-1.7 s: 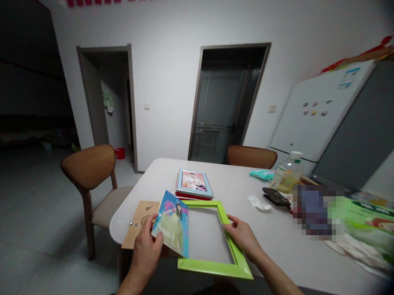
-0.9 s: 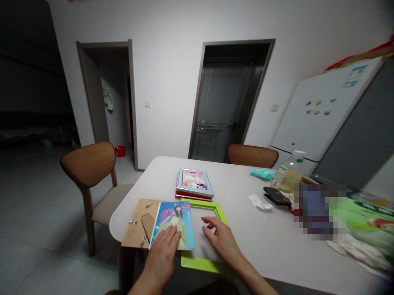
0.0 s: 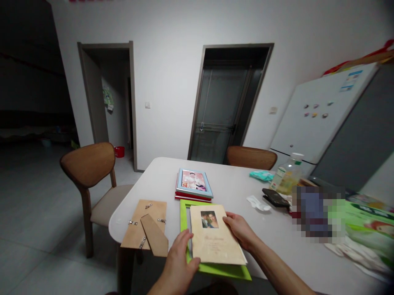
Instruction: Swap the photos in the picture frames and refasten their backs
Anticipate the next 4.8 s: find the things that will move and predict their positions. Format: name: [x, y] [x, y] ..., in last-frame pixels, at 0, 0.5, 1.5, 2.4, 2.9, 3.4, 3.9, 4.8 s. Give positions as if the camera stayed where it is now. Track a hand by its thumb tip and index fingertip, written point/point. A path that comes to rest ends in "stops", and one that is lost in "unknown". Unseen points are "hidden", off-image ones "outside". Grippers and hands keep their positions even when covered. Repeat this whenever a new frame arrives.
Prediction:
green picture frame: [211, 238] [209, 235] [210, 234] [199, 229] [198, 230] [195, 230] [197, 232] [194, 230]
photo of woman in yellow dress: [214, 234] [206, 230] [208, 232] hidden hidden hidden hidden hidden
brown backing board with stand: [146, 225] [146, 225] [160, 218] [200, 228] [198, 228] [195, 228] [197, 230] [191, 229]
left hand: [192, 260]/[192, 234] [200, 273]/[202, 250] [148, 244]/[154, 230] [196, 274]/[196, 255] [191, 274]/[191, 253] [187, 270]/[187, 245] stops
right hand: [222, 219]/[212, 214] [214, 217]/[214, 218] [173, 242]/[166, 223] [211, 251]/[203, 242] [204, 254]/[198, 253] [200, 252]/[198, 256] [212, 226]/[209, 227] [211, 226]/[209, 229]

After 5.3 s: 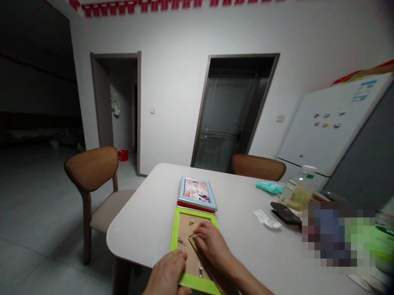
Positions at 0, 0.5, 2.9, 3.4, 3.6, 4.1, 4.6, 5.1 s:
green picture frame: [198, 245] [198, 242] hidden hidden [266, 239] [265, 235] stops
brown backing board with stand: [195, 244] [198, 233] hidden hidden hidden hidden hidden hidden
light blue picture frame: [197, 191] [197, 191] [197, 191] [197, 191] [197, 191] [197, 191] [197, 189] [204, 202]
crumpled white wipe: [267, 220] [267, 220] [270, 210] [284, 222] [291, 228] [312, 245] [303, 249] [303, 249]
right hand: [199, 237]/[194, 238] [183, 238]/[183, 249] [275, 215]/[267, 210] unknown

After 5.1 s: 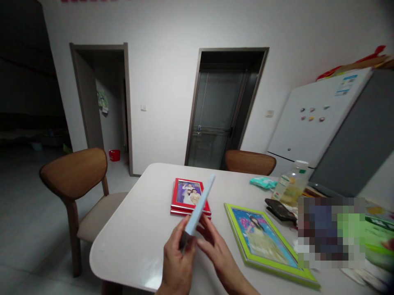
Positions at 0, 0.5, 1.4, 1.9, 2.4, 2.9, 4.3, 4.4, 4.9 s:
light blue picture frame: [199, 209] [194, 267] [193, 262] [190, 263] [190, 265] [189, 267] outside outside [196, 260]
brown backing board with stand: hidden [190, 274] [191, 270] [187, 267] [187, 274] [186, 274] [178, 263] [165, 256] [135, 254]
left hand: [193, 239]/[190, 221] outside outside outside outside outside [167, 270]/[164, 246] [158, 255]/[154, 236] [125, 252]/[124, 236]
right hand: [201, 237]/[198, 212] [216, 276]/[205, 257] [209, 250]/[206, 249] [172, 257]/[169, 258] [180, 263]/[175, 262] [185, 287]/[183, 292] [188, 258]/[185, 237] [181, 256]/[179, 234] [217, 257]/[215, 237]

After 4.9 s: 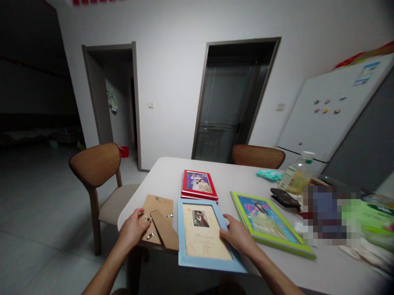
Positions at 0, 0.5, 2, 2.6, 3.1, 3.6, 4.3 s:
pink photo of couple in white: [205, 231] [202, 219] [179, 198] [210, 233] stops
brown backing board with stand: [157, 220] [154, 221] [154, 221] [154, 221] [154, 221] [155, 221] [183, 223]
left hand: [147, 222]/[145, 211] [219, 249]/[222, 224] [174, 222]/[178, 208] [198, 262]/[199, 239] [204, 281]/[204, 251] [142, 246]/[145, 227] [177, 251]/[184, 222]
right hand: [224, 229]/[222, 215] [220, 217]/[214, 203] [192, 207]/[192, 197] [222, 223]/[214, 212] [216, 224]/[216, 222] [166, 238]/[167, 222] [207, 241]/[197, 228]

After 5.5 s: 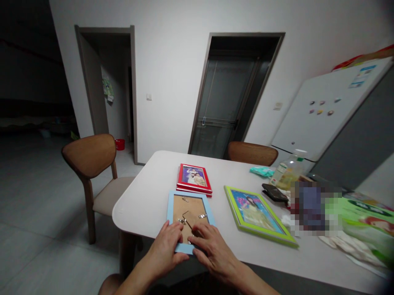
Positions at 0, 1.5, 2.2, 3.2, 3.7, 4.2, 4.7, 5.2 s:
light blue picture frame: [192, 221] [191, 221] [189, 220] [189, 220] [190, 220] [208, 199] [263, 207] [258, 208]
pink photo of couple in white: hidden hidden hidden hidden hidden [211, 197] [263, 206] [259, 206]
left hand: [188, 260]/[185, 245] [183, 256]/[182, 244] [183, 257]/[181, 244] [180, 256]/[183, 237] [180, 255]/[190, 236] [215, 216]/[200, 199] [249, 226]/[249, 214] [220, 222]/[215, 206]
right hand: [195, 250]/[188, 244] [195, 223]/[192, 220] [175, 213]/[174, 218] [184, 195]/[187, 196] [202, 190]/[200, 193] [216, 205]/[210, 197] [273, 204]/[267, 198] [235, 195]/[231, 188]

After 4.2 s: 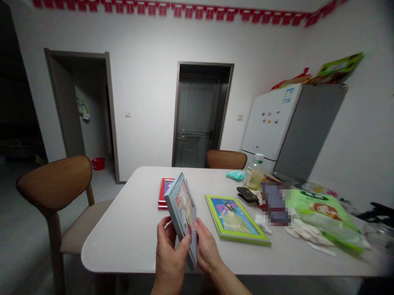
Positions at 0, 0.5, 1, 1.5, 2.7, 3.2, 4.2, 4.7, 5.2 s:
light blue picture frame: [182, 216] [236, 214] [233, 215] stops
pink photo of couple in white: [185, 213] [236, 212] [234, 213] stops
red picture frame with purple photo: [166, 190] [166, 190] [166, 190] [173, 198] [175, 244] [173, 241] [170, 241] [171, 239] [173, 242]
left hand: [189, 234]/[175, 218] [226, 236]/[225, 223] [201, 237]/[196, 220] [162, 219]/[158, 219] [180, 290]/[186, 264] [170, 285]/[173, 266] stops
right hand: [193, 220]/[188, 212] [245, 208]/[240, 203] [213, 205]/[210, 198] [175, 215]/[172, 210] [194, 232]/[192, 221] [189, 237]/[187, 227] [172, 257]/[167, 257] [161, 227]/[161, 230] [172, 221]/[172, 213]

